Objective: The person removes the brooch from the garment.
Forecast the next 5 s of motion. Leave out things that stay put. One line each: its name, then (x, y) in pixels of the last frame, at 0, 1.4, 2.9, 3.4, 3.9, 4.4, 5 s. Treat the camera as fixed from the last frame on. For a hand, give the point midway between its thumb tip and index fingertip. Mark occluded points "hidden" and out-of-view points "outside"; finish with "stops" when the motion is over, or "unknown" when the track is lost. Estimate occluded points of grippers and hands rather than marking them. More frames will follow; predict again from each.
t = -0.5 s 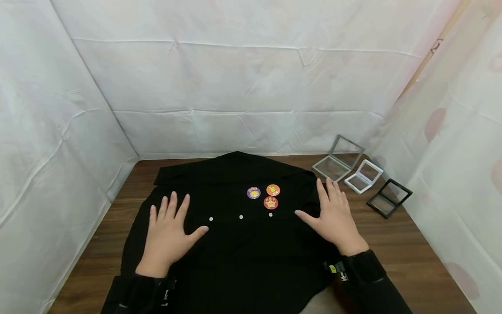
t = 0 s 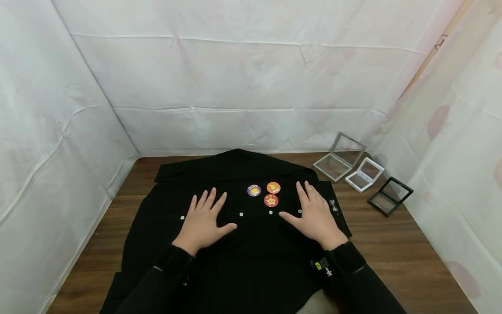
red round badge: (271, 201) (271, 201) (271, 195) (270, 191) stops
left hand: (228, 210) (261, 202) (264, 199) (269, 200) (268, 199) (267, 195) unknown
right hand: (290, 199) (272, 212) (272, 208) (271, 203) (271, 202) (272, 207) (271, 209)

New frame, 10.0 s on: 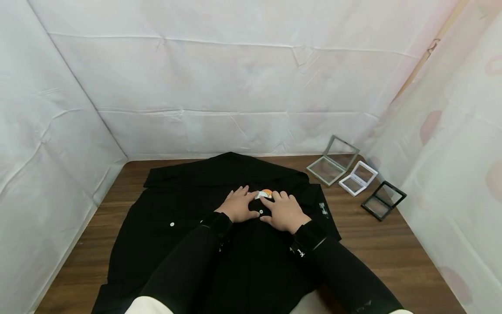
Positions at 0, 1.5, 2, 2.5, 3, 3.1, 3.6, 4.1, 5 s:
red round badge: (261, 195) (260, 195) (260, 194) (260, 195) (261, 194) (261, 194) (262, 194) (254, 195) (248, 188)
right hand: (259, 209) (264, 202) (266, 198) (265, 193) (269, 198) stops

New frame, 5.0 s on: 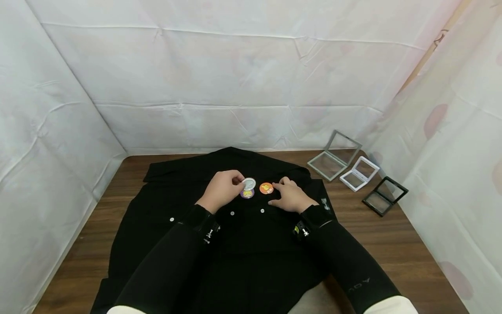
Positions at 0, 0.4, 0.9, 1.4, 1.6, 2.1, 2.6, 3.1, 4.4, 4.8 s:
red round badge: (249, 184) (241, 181) (235, 184) (240, 187) (243, 188) (245, 190) (245, 191) (249, 194) stops
left hand: (244, 184) (235, 182) (229, 187) (234, 191) (237, 192) (238, 193) (238, 196) (241, 197) stops
right hand: (270, 193) (269, 192) (256, 185) (247, 190) (249, 190) (250, 192) (251, 192) (249, 197) stops

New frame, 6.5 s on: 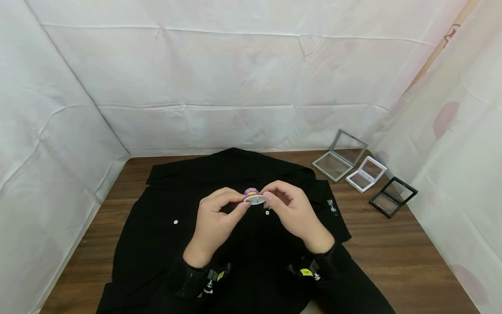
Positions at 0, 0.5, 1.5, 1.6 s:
red round badge: (255, 200) (257, 203) (274, 207) (282, 207)
right hand: (261, 197) (258, 202) (273, 213) (281, 213)

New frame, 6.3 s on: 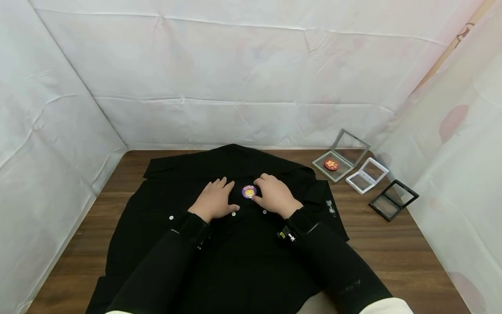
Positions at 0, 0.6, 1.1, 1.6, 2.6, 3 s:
purple round badge: (249, 192) (248, 192) (248, 191) (248, 191) (247, 181) (248, 179)
right hand: (252, 193) (246, 196) (246, 194) (247, 193) (247, 183) (247, 178)

